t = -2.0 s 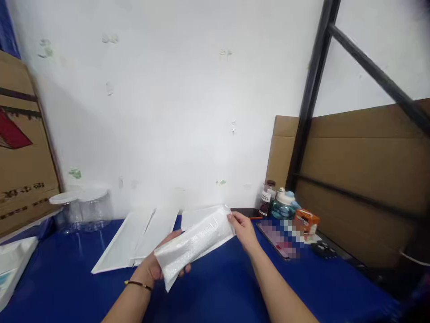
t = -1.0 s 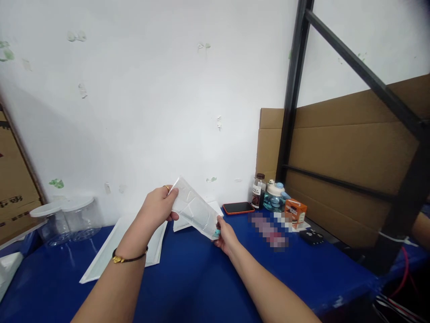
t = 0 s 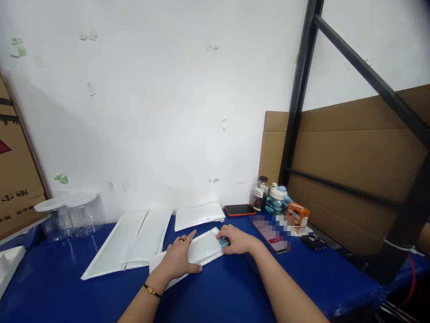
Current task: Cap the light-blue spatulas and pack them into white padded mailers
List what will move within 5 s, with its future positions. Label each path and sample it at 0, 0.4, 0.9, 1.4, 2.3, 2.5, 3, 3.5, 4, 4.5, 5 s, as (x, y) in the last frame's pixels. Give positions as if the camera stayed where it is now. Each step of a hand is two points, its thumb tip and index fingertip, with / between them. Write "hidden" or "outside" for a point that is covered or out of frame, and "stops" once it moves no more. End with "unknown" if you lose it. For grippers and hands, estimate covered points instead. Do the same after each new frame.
white padded mailer: (188, 254) (189, 257) (184, 261) (180, 259) (182, 227) (171, 226) (130, 212) (123, 240) stops
left hand: (200, 271)/(195, 231) (196, 275)/(195, 232) (192, 280)/(192, 232) (183, 272)/(193, 238) (176, 249)/(193, 226) (167, 245)/(184, 224) (140, 229)/(164, 207) (143, 236)/(134, 217) (174, 227)/(172, 219) (192, 233)/(191, 236) (199, 241)/(198, 242)
right hand: (224, 250)/(216, 241) (224, 253)/(215, 250) (218, 255)/(210, 255) (214, 260)/(204, 251) (204, 261)/(201, 240) (207, 250)/(204, 244) (212, 255)/(204, 243) (226, 232)/(220, 227) (216, 236)/(216, 235) (216, 232)/(218, 233) (222, 238)/(222, 237)

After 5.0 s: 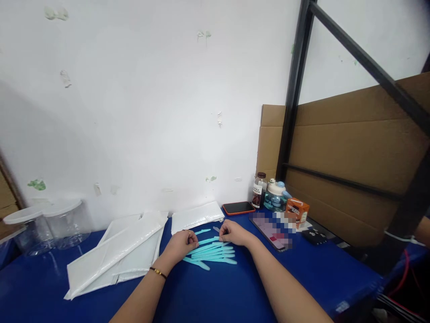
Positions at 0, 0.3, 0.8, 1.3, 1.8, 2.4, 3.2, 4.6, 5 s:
left hand: (199, 245)/(197, 245) (188, 238)/(188, 238) (195, 246)/(194, 248) (198, 243)/(197, 241) (194, 240)/(192, 243) (200, 247)/(199, 247) (186, 238)/(186, 239) (202, 255)/(201, 252) (194, 241)/(194, 245)
right hand: (222, 239)/(222, 239) (221, 233)/(223, 231) (217, 243)/(219, 244) (225, 246)/(226, 244) (219, 241)/(220, 240) (223, 249)/(223, 248) (224, 236)/(225, 234) (225, 262)/(225, 259) (221, 241)/(221, 241)

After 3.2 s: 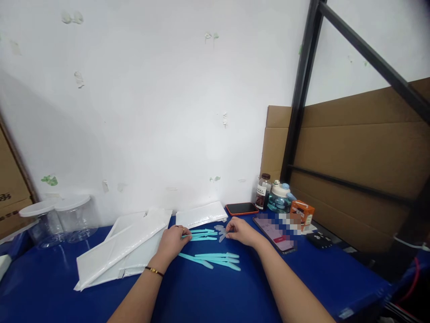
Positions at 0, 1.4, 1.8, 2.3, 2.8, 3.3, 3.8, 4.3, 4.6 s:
light-blue spatula: (196, 259) (196, 259) (196, 259) (196, 259) (196, 259) (200, 259) (205, 247) (206, 256) (207, 262)
left hand: (190, 237)/(190, 237) (206, 253)/(205, 251) (198, 239)/(198, 243) (207, 253)/(205, 252) (192, 240)/(193, 243) (197, 266)/(194, 263) (201, 248)/(198, 246) (208, 246)/(206, 230) (210, 259)/(209, 237)
right hand: (228, 236)/(229, 234) (229, 262)/(229, 258) (224, 240)/(224, 240) (235, 265)/(232, 262) (228, 238)/(229, 239) (212, 265)/(211, 260) (231, 229)/(229, 231) (217, 236)/(214, 224) (220, 235)/(216, 225)

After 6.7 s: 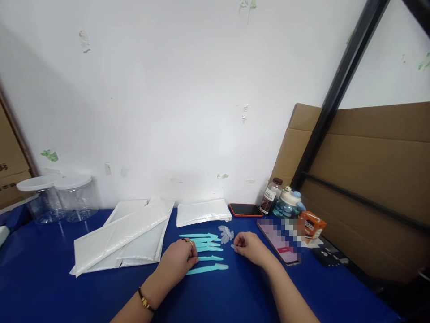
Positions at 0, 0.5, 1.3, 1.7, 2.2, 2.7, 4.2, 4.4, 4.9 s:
light-blue spatula: hidden hidden hidden (202, 249) (202, 253) (204, 254) (207, 264) stops
clear plastic cap: (234, 247) (221, 249) (225, 252) stops
clear plastic cap: hidden hidden hidden hidden (229, 249) (222, 254) (223, 262) stops
clear plastic cap: hidden hidden hidden hidden hidden hidden (226, 238) (224, 238) (223, 251)
left hand: (196, 259)/(195, 259) (195, 260)/(193, 262) (198, 261)/(197, 261) (193, 251)/(192, 254) (194, 257)/(192, 260) (196, 258)/(194, 261) (198, 253)/(202, 248) (197, 250)/(200, 248) (195, 255)/(193, 258)
right hand: (238, 250)/(236, 247) (226, 256)/(229, 255) (229, 246)/(226, 249) (237, 238)/(233, 240) (233, 249)/(228, 251) (226, 253)/(222, 254) (231, 239)/(229, 242) (230, 239)/(222, 239) (228, 249)/(225, 253)

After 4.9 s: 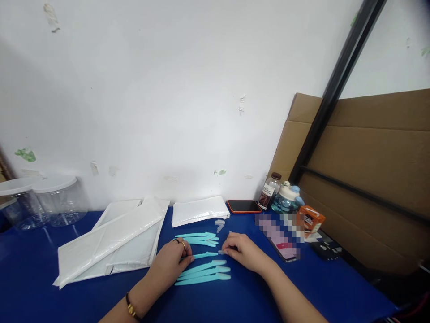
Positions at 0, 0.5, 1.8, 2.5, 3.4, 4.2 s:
light-blue spatula: (199, 256) (203, 259) (201, 270) stops
light-blue spatula: hidden (200, 242) (201, 254) (201, 262) stops
clear plastic cap: (221, 252) (221, 264) stops
left hand: (192, 257)/(189, 260) (197, 255)/(197, 251) (196, 255)/(194, 257) (190, 252)/(189, 252) (190, 252)/(188, 255) (188, 242)/(188, 244)
right hand: (226, 249)/(223, 254) (227, 243)/(221, 245) (217, 255)/(214, 254) (226, 237)/(225, 240) (224, 249)/(221, 251) (222, 225)/(218, 225)

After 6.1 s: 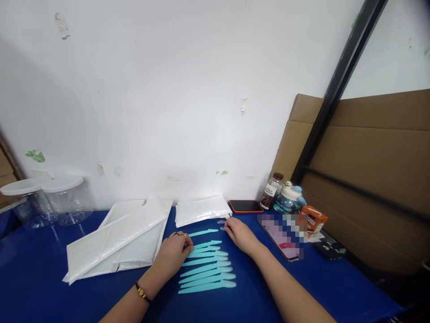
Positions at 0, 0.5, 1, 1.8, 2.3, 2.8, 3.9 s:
left hand: (191, 247)/(190, 250) (189, 244)/(189, 247) (193, 245)/(191, 249) (186, 240)/(185, 241) (186, 240)/(186, 242) (214, 292)/(216, 249) (174, 231)/(157, 200)
right hand: (227, 228)/(226, 231) (226, 238)/(228, 234) (219, 244)/(219, 241) (226, 227)/(223, 229) (222, 236)/(219, 240) (231, 227)/(228, 225) (223, 224)/(221, 222)

